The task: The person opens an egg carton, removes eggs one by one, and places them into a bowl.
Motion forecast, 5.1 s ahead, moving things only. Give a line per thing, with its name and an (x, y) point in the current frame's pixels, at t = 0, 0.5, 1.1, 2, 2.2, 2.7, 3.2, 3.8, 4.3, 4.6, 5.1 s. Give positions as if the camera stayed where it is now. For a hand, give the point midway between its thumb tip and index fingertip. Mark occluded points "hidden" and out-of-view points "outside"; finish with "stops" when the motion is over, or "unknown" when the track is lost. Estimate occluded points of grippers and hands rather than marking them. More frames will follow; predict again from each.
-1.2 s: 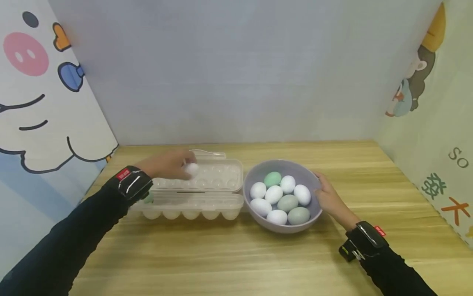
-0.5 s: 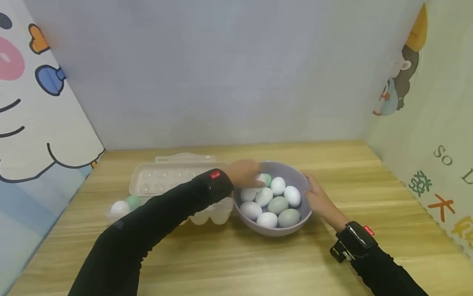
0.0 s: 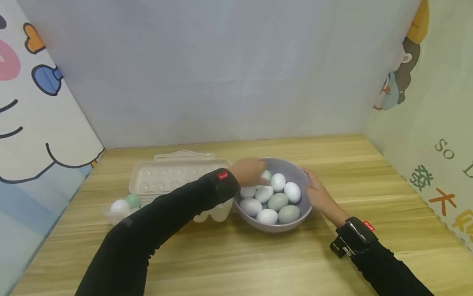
green egg: (133, 201) hidden hidden (236, 159) (267, 168) (287, 183) (286, 184) (281, 186) stops
white egg: (120, 209) (120, 209) (120, 209) (120, 209) (120, 209) (120, 209) (120, 209) (120, 209) (119, 207) (118, 205) (204, 165)
left hand: (262, 175) (202, 156) (138, 196) (235, 163) (264, 171) (283, 183) (284, 179) (176, 147) (126, 202) (124, 204) (207, 168)

